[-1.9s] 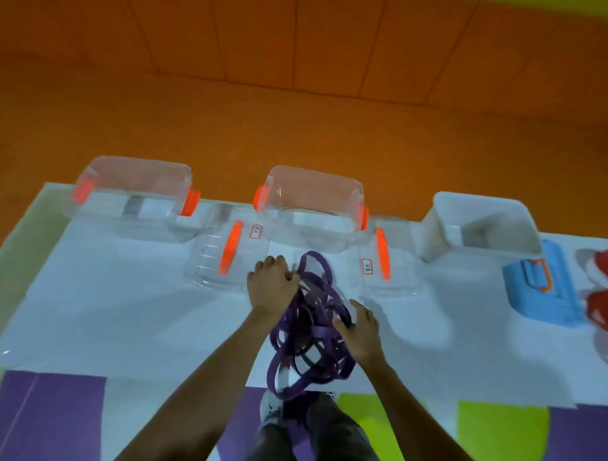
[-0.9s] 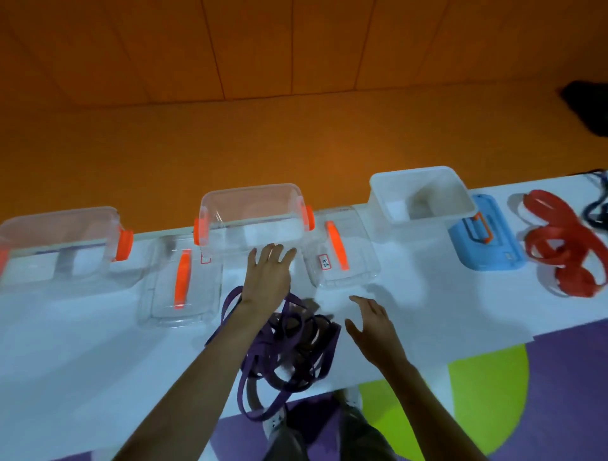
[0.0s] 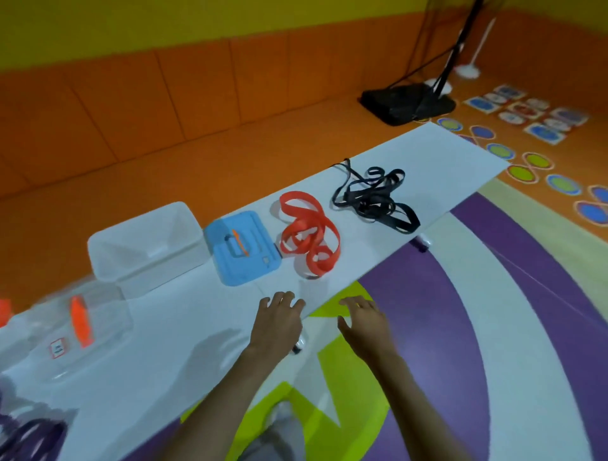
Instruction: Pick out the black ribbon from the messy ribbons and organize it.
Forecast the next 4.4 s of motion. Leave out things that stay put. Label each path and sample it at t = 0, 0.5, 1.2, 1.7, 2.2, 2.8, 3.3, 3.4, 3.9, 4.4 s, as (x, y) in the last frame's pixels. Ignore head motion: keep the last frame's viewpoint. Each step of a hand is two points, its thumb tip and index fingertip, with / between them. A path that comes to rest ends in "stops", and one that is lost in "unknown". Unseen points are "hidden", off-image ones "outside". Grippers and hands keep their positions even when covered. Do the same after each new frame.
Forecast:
black ribbon: (373, 198) (373, 198) (371, 211) (371, 207) (375, 203) (371, 211) (367, 218) (370, 215) (376, 207) (340, 215)
left hand: (287, 342)/(294, 321) (352, 234)/(354, 225) (360, 166)/(348, 169) (362, 174)/(361, 174) (386, 203)/(385, 198) (376, 198)/(380, 207) (392, 199)/(369, 210) (391, 198)/(374, 203) (387, 185)/(374, 184) (350, 202)/(335, 201)
right hand: (339, 317)/(340, 301) (392, 231)/(390, 225) (403, 173)/(398, 171) (401, 164)/(396, 165) (400, 179)/(396, 178) (381, 180)/(371, 170) (390, 192)/(379, 187) (392, 188)/(378, 186) (388, 185)/(377, 180) (356, 190)/(343, 184)

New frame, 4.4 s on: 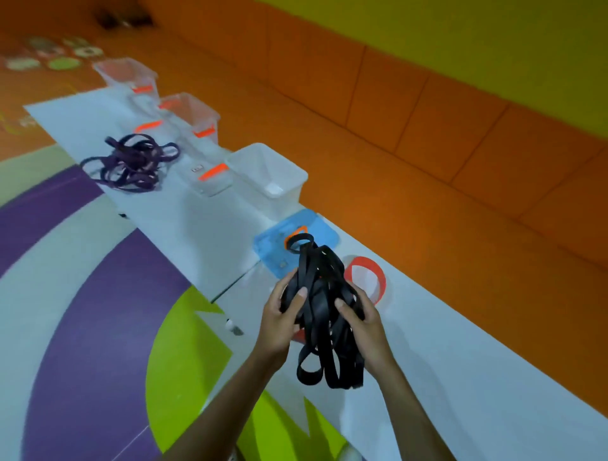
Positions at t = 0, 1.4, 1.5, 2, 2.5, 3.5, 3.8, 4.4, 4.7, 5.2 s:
black ribbon: (323, 306) (56, 159) (53, 151) (69, 125) (105, 128) (114, 144) stops
left hand: (304, 291)/(301, 273) outside outside (9, 69)/(8, 63) (57, 74)/(61, 72) (67, 116)/(79, 112) (61, 143)/(73, 140) (111, 217)/(121, 217) (157, 245)/(165, 243) (218, 264)/(229, 264)
right hand: (336, 301)/(340, 282) (20, 116)/(18, 106) (14, 106)/(16, 98) (34, 80)/(41, 76) (71, 86)/(85, 87) (70, 112)/(87, 116) (49, 149)/(67, 156) (90, 246)/(103, 251) (156, 270)/(172, 275) (258, 303)/(282, 299)

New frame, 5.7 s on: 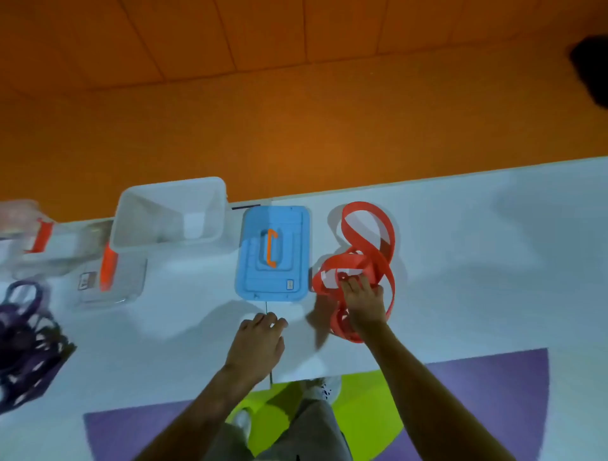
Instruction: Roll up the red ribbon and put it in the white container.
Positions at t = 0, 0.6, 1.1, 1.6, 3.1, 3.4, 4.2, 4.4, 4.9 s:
red ribbon: (355, 269) (345, 264) (206, 301) (159, 324) (118, 349) (130, 352) (126, 338) (134, 323) (152, 316)
left hand: (274, 349)/(278, 335) (253, 315)/(261, 299) (169, 339)/(174, 311) (105, 339)/(142, 359) (73, 310)/(100, 320) (80, 327)/(101, 325) (97, 305)/(103, 307) (89, 298)/(107, 294) (105, 292)/(122, 303)
right hand: (352, 323)/(347, 295) (359, 287)/(343, 255) (149, 310)/(158, 284) (160, 296)/(150, 293) (57, 352)/(103, 332) (99, 358)/(111, 340) (105, 344)/(95, 320) (103, 344)/(110, 333) (111, 301)/(105, 283)

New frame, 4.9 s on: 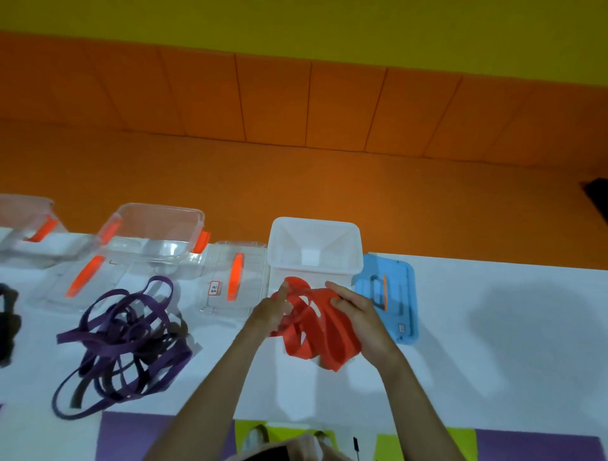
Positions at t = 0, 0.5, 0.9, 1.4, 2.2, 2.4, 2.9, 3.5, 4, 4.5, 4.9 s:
red ribbon: (318, 325) (316, 319) (313, 308) (311, 314) (308, 307) (309, 308) (306, 306) (309, 299) (312, 296) (312, 300) (309, 302)
left hand: (290, 294)/(290, 309) (309, 304)/(322, 288) (326, 299)/(316, 291) (323, 309)/(315, 281) (322, 290)/(313, 265) (323, 286)/(313, 268) (313, 276)/(313, 256) (315, 258)/(317, 235) (315, 264)/(317, 247) (321, 268)/(315, 247) (315, 274)/(313, 249)
right hand: (333, 298)/(326, 283) (317, 279)/(309, 283) (335, 265)/(328, 267) (329, 278)/(331, 282) (331, 266)/(330, 265) (330, 267)/(313, 268) (324, 270)/(313, 262) (325, 263)/(330, 248) (318, 271)/(328, 245) (327, 256)/(320, 249) (329, 267)/(338, 245)

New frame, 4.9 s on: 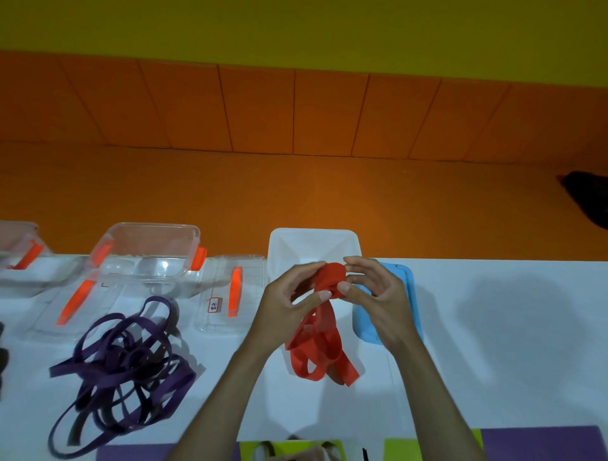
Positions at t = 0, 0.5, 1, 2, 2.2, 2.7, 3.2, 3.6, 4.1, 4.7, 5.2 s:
red ribbon: (322, 318) (321, 324) (325, 322) (321, 310) (321, 310) (321, 291) (319, 291) (316, 287) (321, 284) (321, 276) (317, 279)
left hand: (326, 289)/(322, 263) (319, 289)/(310, 273) (329, 289)/(324, 266) (329, 283)/(319, 259) (328, 285)/(322, 261) (321, 282)/(309, 265) (323, 283)/(316, 261) (318, 276)/(313, 256) (324, 275)/(312, 256) (313, 267)/(308, 251) (310, 266)/(304, 257)
right hand: (341, 281)/(347, 258) (329, 292)/(340, 280) (341, 282)/(342, 267) (344, 279)/(339, 260) (349, 276)/(343, 262) (341, 278)/(343, 255) (335, 273)/(340, 264) (337, 277)/(339, 250) (337, 275)/(339, 250) (339, 274)/(338, 254) (329, 276)/(329, 256)

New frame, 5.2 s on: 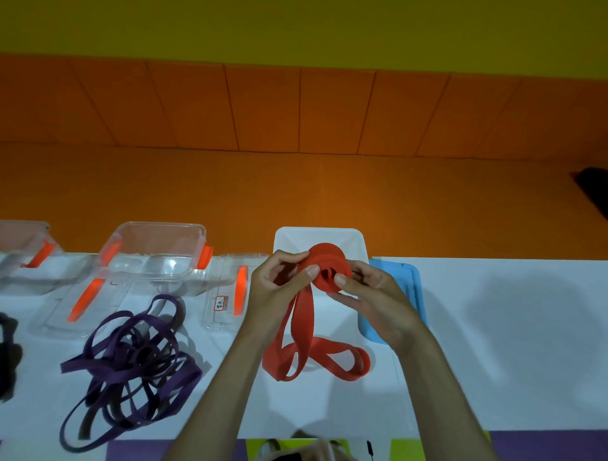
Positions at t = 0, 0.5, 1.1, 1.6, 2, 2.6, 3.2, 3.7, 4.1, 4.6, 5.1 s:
red ribbon: (321, 278) (332, 281) (333, 285) (328, 291) (330, 292) (321, 283) (321, 278) (322, 279) (317, 271) (313, 267) (302, 281)
left hand: (314, 265)/(308, 256) (329, 277)/(322, 250) (327, 274)/(324, 249) (332, 278)/(319, 263) (328, 291)/(320, 258) (315, 277)/(315, 249) (321, 279)/(310, 250) (320, 273)/(313, 245) (316, 267)/(312, 238) (309, 264)/(307, 238) (299, 279)/(298, 250)
right hand: (333, 275)/(333, 255) (353, 261)/(353, 255) (342, 276)/(359, 264) (342, 274)/(355, 270) (341, 281)/(356, 271) (340, 273)/(348, 244) (330, 271)/(353, 264) (331, 267)/(344, 250) (324, 256)/(341, 248) (319, 253)/(333, 233) (315, 272)/(325, 262)

